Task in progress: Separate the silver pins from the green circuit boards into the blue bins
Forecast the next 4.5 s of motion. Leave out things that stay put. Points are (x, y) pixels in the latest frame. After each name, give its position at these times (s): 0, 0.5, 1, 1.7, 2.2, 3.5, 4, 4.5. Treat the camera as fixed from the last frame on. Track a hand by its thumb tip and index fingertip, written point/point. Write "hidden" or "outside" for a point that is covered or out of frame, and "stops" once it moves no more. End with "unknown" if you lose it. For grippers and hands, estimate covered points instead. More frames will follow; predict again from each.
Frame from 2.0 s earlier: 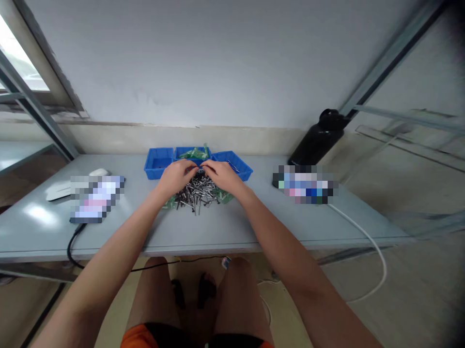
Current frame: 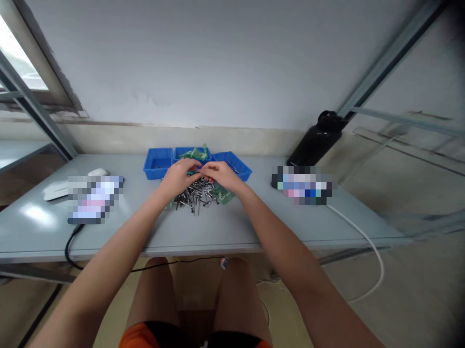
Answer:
small metal pin: (201, 171) (202, 170) (201, 168) (201, 169) (199, 169) (198, 166) (199, 168) (163, 161)
left hand: (201, 173)/(200, 169) (197, 169)/(197, 174) (196, 166)/(196, 169) (199, 169)/(200, 170) (197, 171)/(197, 172) (196, 164)/(197, 165) (196, 163)/(196, 165) (164, 163)/(164, 163)
right hand: (200, 170)/(202, 176) (204, 165)/(204, 170) (204, 165)/(204, 168) (200, 171)/(200, 172) (200, 168)/(200, 171) (201, 169)/(201, 166) (201, 169)/(200, 171) (202, 175)/(199, 177)

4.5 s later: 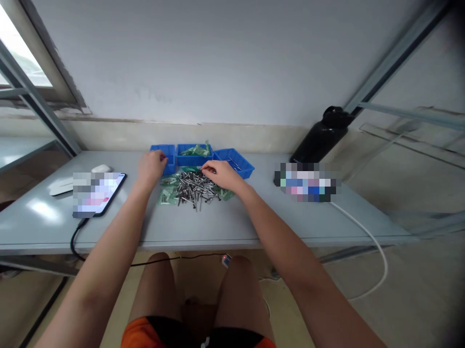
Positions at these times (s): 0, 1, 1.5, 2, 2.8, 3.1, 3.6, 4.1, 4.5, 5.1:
long silver pin: hidden (200, 173) (202, 166) (201, 164) (200, 164) (201, 162) (201, 161) (201, 166) (200, 161) (201, 162)
left hand: (166, 160)/(165, 160) (197, 172)/(200, 173) (197, 170)/(199, 170) (197, 167)/(198, 169) (195, 163)/(196, 166) (195, 163)/(195, 166) (196, 163)/(197, 164) (197, 162)/(199, 164) (194, 163)/(195, 164) (195, 159)/(196, 160)
right hand: (203, 172)/(200, 174) (201, 178)/(199, 180) (205, 161)/(205, 163) (206, 159)/(206, 161) (205, 165)/(203, 168) (207, 162)/(204, 163) (206, 158)/(205, 161) (203, 169)/(200, 172) (206, 161)/(204, 163) (204, 163)/(203, 167)

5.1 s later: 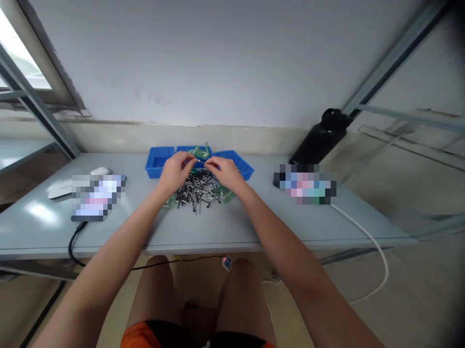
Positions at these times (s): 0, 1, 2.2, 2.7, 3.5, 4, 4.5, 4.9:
left hand: (195, 160)/(196, 161) (197, 166)/(199, 167) (198, 163)/(201, 162) (198, 166)/(201, 166) (195, 164)/(198, 164) (192, 163)/(195, 164) (193, 164)/(195, 161) (196, 172)/(200, 171)
right hand: (204, 164)/(203, 168) (203, 165)/(202, 170) (202, 169)/(200, 172) (200, 170)/(200, 169) (206, 165)/(205, 168) (201, 171)/(203, 173) (207, 162)/(206, 167) (229, 157)/(228, 155)

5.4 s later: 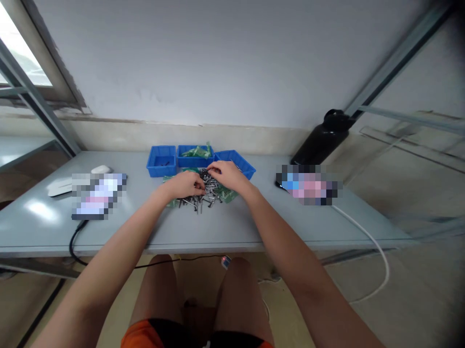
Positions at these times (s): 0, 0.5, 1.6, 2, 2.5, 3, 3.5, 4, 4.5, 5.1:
left hand: (204, 191)/(203, 192) (202, 188)/(209, 190) (200, 163)/(202, 163) (201, 164)/(201, 164) (202, 167)/(201, 167) (197, 164)/(199, 165) (200, 160)/(201, 160) (200, 167)/(200, 168) (200, 167)/(201, 168) (198, 163)/(200, 164)
right hand: (210, 171)/(206, 171) (208, 172)/(203, 173) (206, 164)/(205, 170) (204, 167)/(202, 169) (207, 166)/(203, 170) (211, 161)/(208, 164) (207, 164)/(204, 168) (205, 165)/(204, 165) (206, 168)/(203, 172) (209, 163)/(207, 168)

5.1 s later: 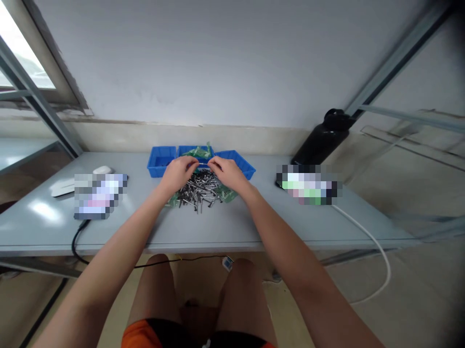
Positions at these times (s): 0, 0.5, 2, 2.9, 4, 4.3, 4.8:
left hand: (197, 163)/(199, 164) (195, 161)/(196, 162) (198, 174)/(198, 176) (198, 162)/(200, 164) (199, 167)/(202, 169) (199, 160)/(201, 161) (196, 161)/(198, 162)

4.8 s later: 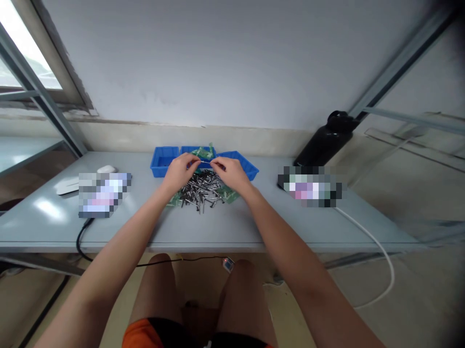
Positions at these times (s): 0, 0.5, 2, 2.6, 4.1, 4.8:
left hand: (199, 161)/(201, 163) (203, 164)/(205, 165) (200, 163)/(201, 165) (206, 164)/(207, 163) (205, 165)/(209, 165) (203, 173)/(204, 172)
right hand: (211, 163)/(208, 167) (213, 158)/(210, 159) (213, 162)/(211, 165) (206, 166)/(205, 170) (204, 169)/(205, 175) (205, 171)/(204, 174)

